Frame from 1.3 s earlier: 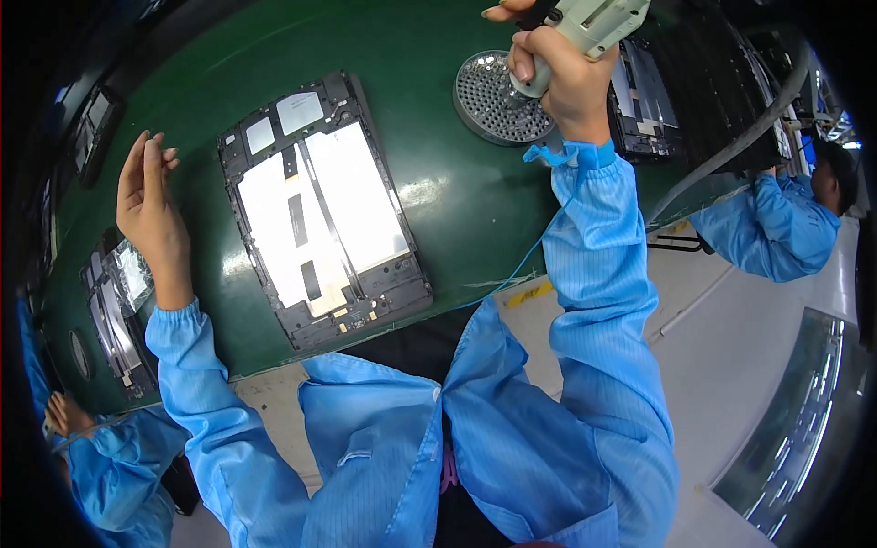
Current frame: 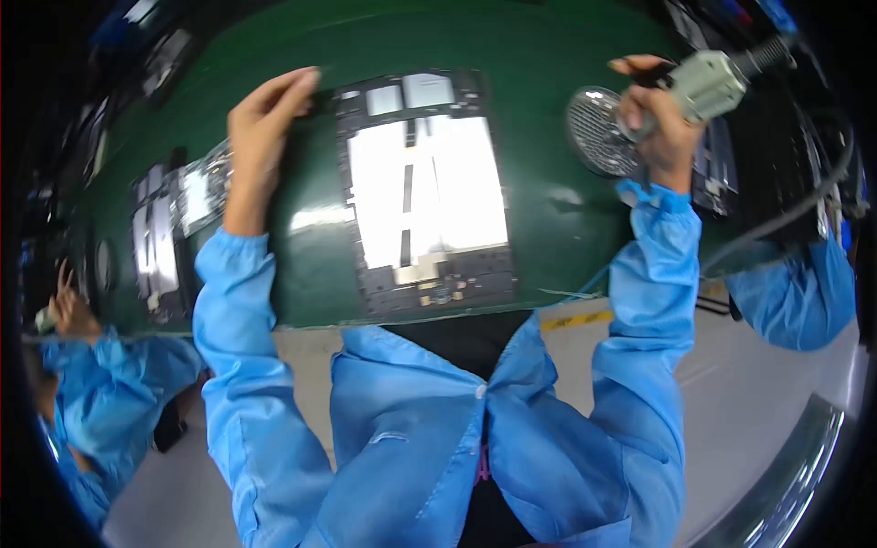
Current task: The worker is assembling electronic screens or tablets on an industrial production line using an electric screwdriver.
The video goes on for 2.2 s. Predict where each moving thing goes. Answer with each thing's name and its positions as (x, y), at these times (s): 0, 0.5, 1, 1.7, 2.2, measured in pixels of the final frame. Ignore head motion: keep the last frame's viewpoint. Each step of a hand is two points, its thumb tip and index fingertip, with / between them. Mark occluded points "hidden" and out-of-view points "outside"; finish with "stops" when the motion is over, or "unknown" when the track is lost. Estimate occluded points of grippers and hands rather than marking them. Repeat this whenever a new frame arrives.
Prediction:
grey electric screwdriver: (692, 90) outside (333, 44) (329, 62) (325, 75)
small metal bracket: (322, 70) (354, 78) (356, 84) (348, 86) hidden
left hand: (308, 83)/(310, 75) (331, 86)/(336, 81) (340, 88)/(343, 81) (335, 87)/(343, 80) (330, 89)/(338, 86)
right hand: (641, 89)/(632, 62) outside (304, 5)/outside (300, 4)/outside (290, 10)/outside

